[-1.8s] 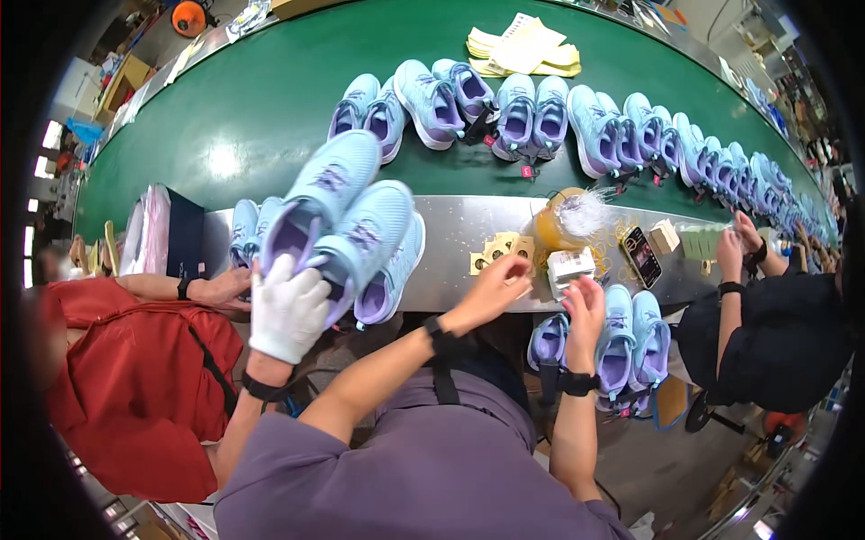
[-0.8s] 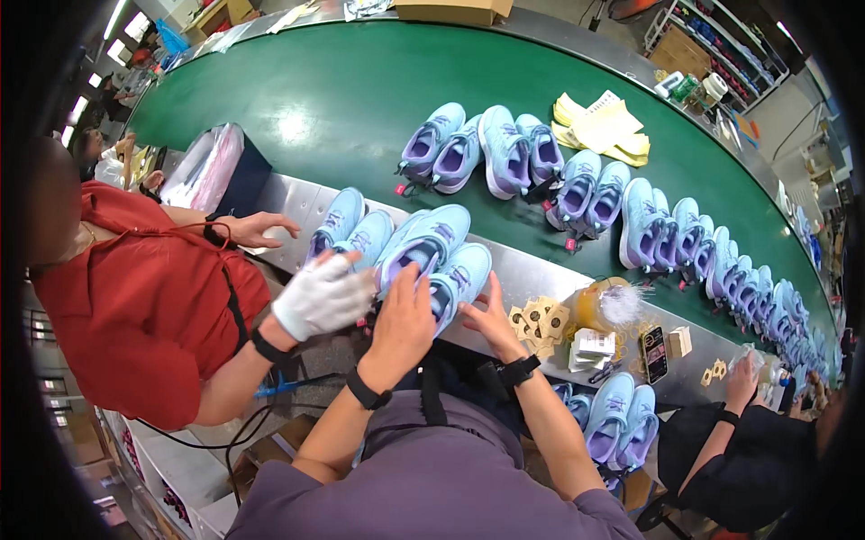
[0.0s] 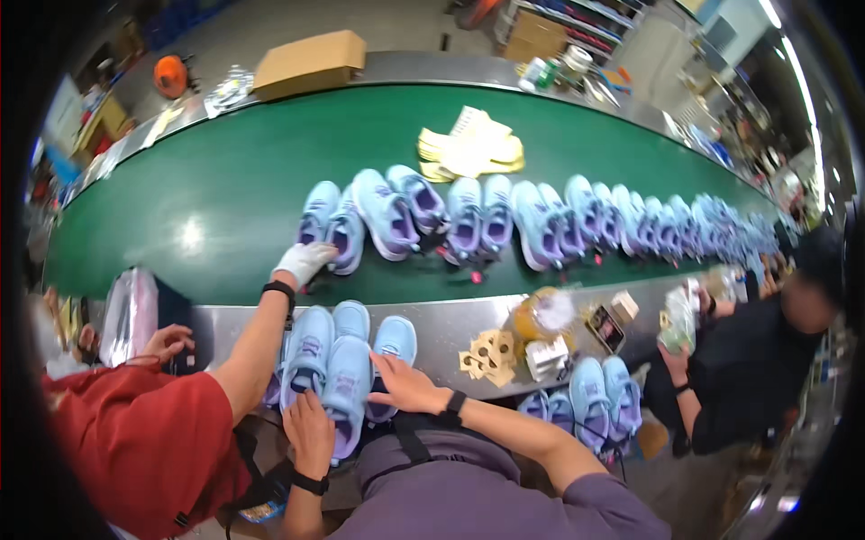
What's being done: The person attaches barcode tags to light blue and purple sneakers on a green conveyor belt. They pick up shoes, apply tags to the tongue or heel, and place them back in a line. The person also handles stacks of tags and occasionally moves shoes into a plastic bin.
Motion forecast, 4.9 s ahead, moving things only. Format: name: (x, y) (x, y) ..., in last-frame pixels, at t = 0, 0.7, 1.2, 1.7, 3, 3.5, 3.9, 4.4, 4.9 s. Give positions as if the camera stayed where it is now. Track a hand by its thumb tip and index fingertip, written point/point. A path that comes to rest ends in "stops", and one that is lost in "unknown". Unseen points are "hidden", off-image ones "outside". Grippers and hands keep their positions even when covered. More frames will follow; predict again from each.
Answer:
light blue and purple sneaker: (346, 394) (433, 379) stops
light blue and purple sneaker: (309, 352) (422, 353) stops
stack of white barcode tags: hidden (620, 324) (582, 328) (588, 346) (469, 343) (478, 337) stops
white barcode tag: hidden hidden hidden hidden hidden (488, 331) (509, 333) (578, 342) (604, 308)
brown cardboard hang tag: hidden hidden hidden hidden hidden (533, 346) (550, 345) (568, 325) (588, 311)
left hand: (328, 419)/(315, 400) (424, 413)/(424, 391) (487, 305)/(490, 302) (556, 364)/(559, 353) (487, 332)/(476, 321) (482, 325)/(475, 323) (502, 324)/(504, 323) (572, 325)/(573, 321) (609, 310)/(609, 306)
right hand: (376, 396)/(376, 349) (523, 362)/(522, 346) (577, 338)/(592, 334) (583, 357)/(596, 342) (540, 354)/(542, 349) (540, 342)/(541, 339) (561, 338)/(559, 339) (599, 346)/(601, 341) (643, 298)/(641, 295)

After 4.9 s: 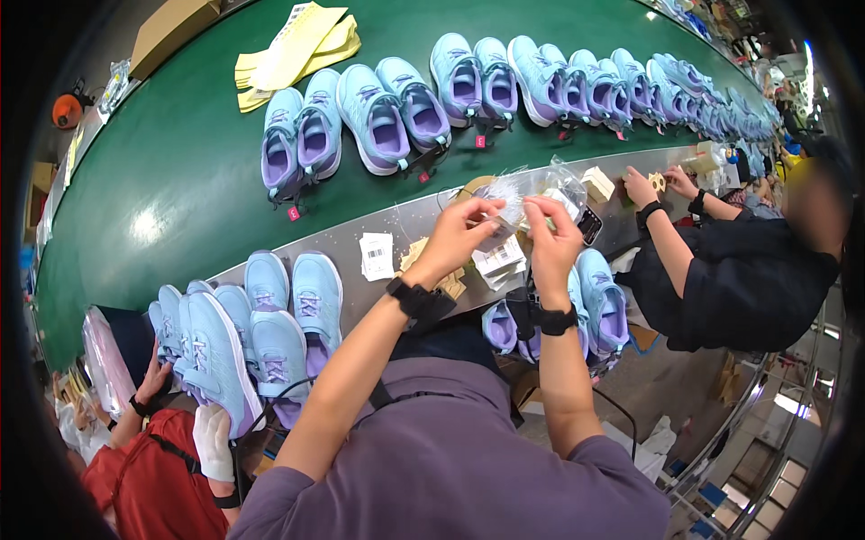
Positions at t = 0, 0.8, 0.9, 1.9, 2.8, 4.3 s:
white barcode tag: (484, 220) (475, 210) (473, 207) (356, 29) hidden (256, 96)
brown cardboard hang tag: (434, 239) (480, 195) (480, 192) (356, 36) hidden hidden
left hand: (492, 222)/(492, 216) (469, 217)/(463, 205) (471, 217)/(466, 205) (314, 90)/(315, 88) (300, 108)/(301, 104) (270, 104)/(271, 94)
right hand: (542, 204)/(539, 198) (486, 210)/(487, 181) (487, 207)/(486, 180) (365, 13)/(363, 18) (308, 92)/(310, 93) (272, 100)/(275, 94)

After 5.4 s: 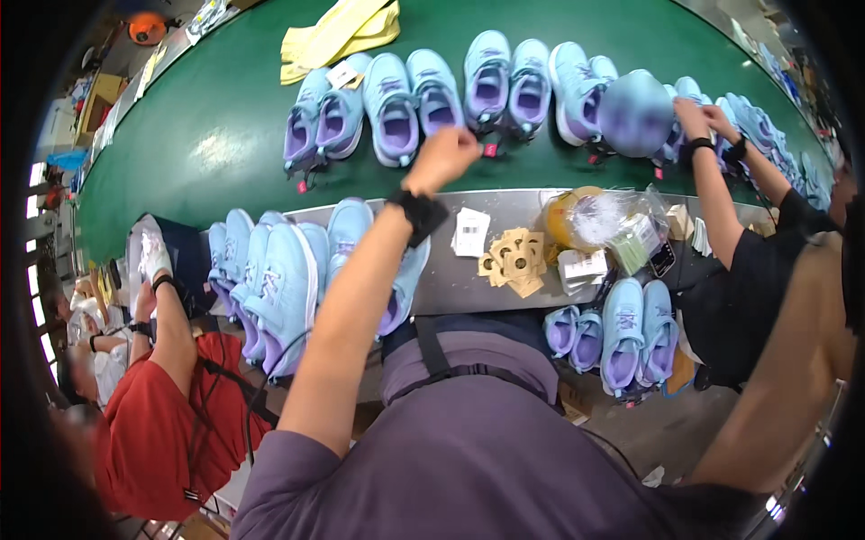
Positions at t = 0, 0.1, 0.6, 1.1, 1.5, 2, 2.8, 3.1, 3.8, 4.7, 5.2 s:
white barcode tag: hidden hidden (469, 232) (475, 237) (535, 263) (583, 238) (603, 205) (598, 193) hidden hidden (410, 86)
brown cardboard hang tag: hidden hidden (518, 261) (526, 267) (553, 275) (579, 255) (622, 216) hidden hidden hidden hidden
left hand: (478, 152)/(470, 150) (475, 194)/(459, 188) (465, 219)/(456, 219) (470, 226)/(467, 220) (528, 243)/(533, 238) (584, 218)/(583, 207) (601, 188)/(594, 172) (594, 180)/(585, 167) (564, 59)/(570, 55) (407, 98)/(407, 96) (394, 85)/(391, 82)
right hand: (721, 96)/(722, 96) (754, 60)/(745, 53) (521, 271)/(525, 252) (535, 265)/(535, 261) (564, 278)/(564, 265) (645, 221)/(653, 211) (642, 201)/(644, 175) (611, 188)/(619, 160) (574, 53)/(564, 53) (435, 80)/(435, 80) (409, 75)/(409, 72)

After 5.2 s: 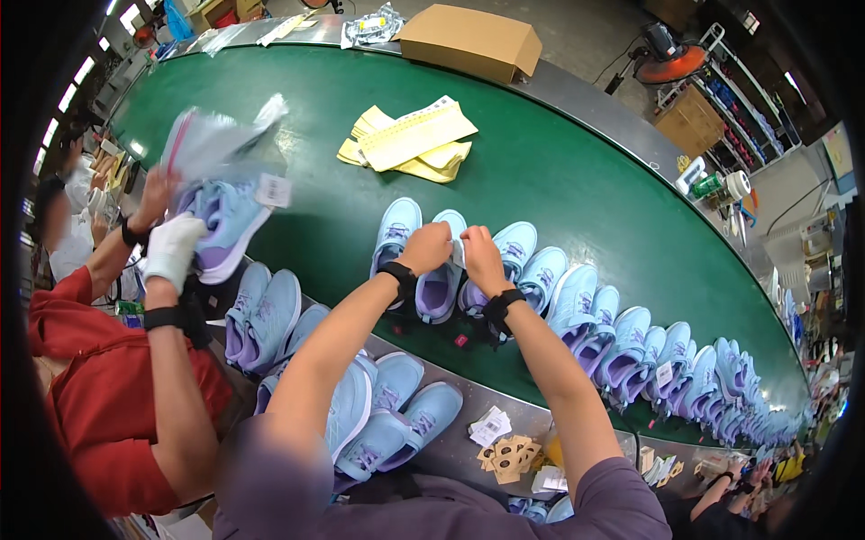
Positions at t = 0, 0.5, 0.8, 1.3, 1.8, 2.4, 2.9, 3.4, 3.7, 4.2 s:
white barcode tag: (458, 252) (454, 251) (447, 246) (443, 249) (446, 237) (452, 247) stops
white barcode tag: hidden hidden hidden hidden hidden (497, 424) (497, 413) (518, 438) (533, 478) (606, 465)
brown cardboard hang tag: hidden hidden hidden hidden hidden (514, 465) (515, 464) (534, 476) (542, 489) hidden
left hand: (447, 242)/(446, 236) (438, 236)/(442, 230) (438, 238)/(437, 220) (432, 239)/(436, 224) (439, 237)/(446, 208) (500, 427)/(488, 413) (499, 410)/(498, 409) (522, 429)/(522, 431) (532, 465)/(534, 463) (603, 471)/(610, 464)
right hand: (463, 242)/(464, 238) (453, 235)/(452, 231) (449, 232)/(446, 227) (443, 232)/(447, 223) (456, 236)/(458, 227) (511, 478)/(521, 470) (519, 466)/(530, 463) (542, 476)/(540, 474) (551, 492)/(556, 490) (648, 449)/(643, 445)

